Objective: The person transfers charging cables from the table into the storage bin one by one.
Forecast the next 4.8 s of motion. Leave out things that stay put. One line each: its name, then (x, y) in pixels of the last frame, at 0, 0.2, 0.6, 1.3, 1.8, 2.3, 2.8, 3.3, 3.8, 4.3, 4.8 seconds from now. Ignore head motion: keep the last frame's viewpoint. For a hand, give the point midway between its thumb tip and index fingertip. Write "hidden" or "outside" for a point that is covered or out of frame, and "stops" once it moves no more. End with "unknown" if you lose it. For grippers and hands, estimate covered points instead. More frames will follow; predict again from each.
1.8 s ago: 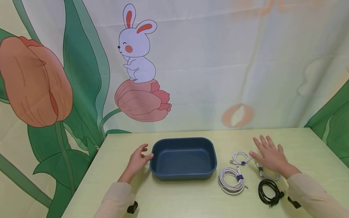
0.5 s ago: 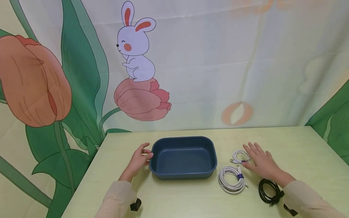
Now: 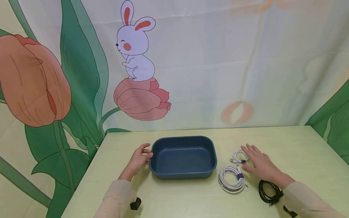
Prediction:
right hand: (230, 150) (230, 152) (228, 155) (228, 157) (227, 157) (226, 160) (226, 162) (227, 164) stops

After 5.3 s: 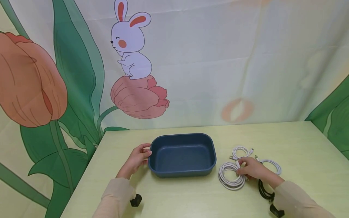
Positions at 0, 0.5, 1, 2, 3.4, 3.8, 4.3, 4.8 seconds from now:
large coiled white cable with purple strap: (232, 176) (232, 176) (232, 175) (232, 173) (230, 170) (229, 167) stops
right hand: (226, 163) (225, 162) (225, 161) (225, 159) (224, 154) (224, 152) stops

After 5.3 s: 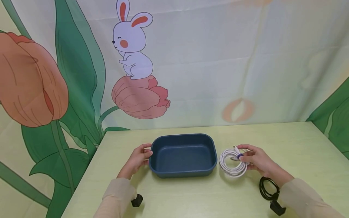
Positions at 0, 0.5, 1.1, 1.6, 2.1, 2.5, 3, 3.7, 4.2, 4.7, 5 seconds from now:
large coiled white cable with purple strap: (233, 162) (229, 160) (221, 157) (213, 155) (206, 154) (201, 153) (193, 154) (187, 154) (181, 156) (175, 159) (173, 159)
right hand: (227, 148) (223, 145) (215, 143) (209, 141) (204, 140) (199, 139) (192, 140) (186, 141) (181, 143) (175, 146) (173, 146)

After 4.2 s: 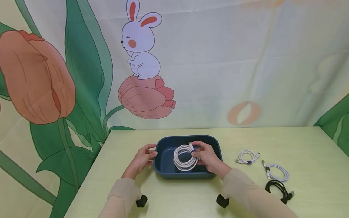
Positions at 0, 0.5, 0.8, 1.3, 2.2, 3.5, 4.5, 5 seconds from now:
large coiled white cable with purple strap: (186, 157) (179, 160) (177, 161) (172, 161) (170, 162) stops
right hand: (185, 144) (179, 147) (177, 147) (173, 148) (170, 150) (171, 153) (175, 151) (178, 150)

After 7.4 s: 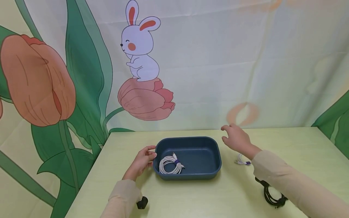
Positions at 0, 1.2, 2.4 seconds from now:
right hand: (213, 130) (224, 144) (227, 147)

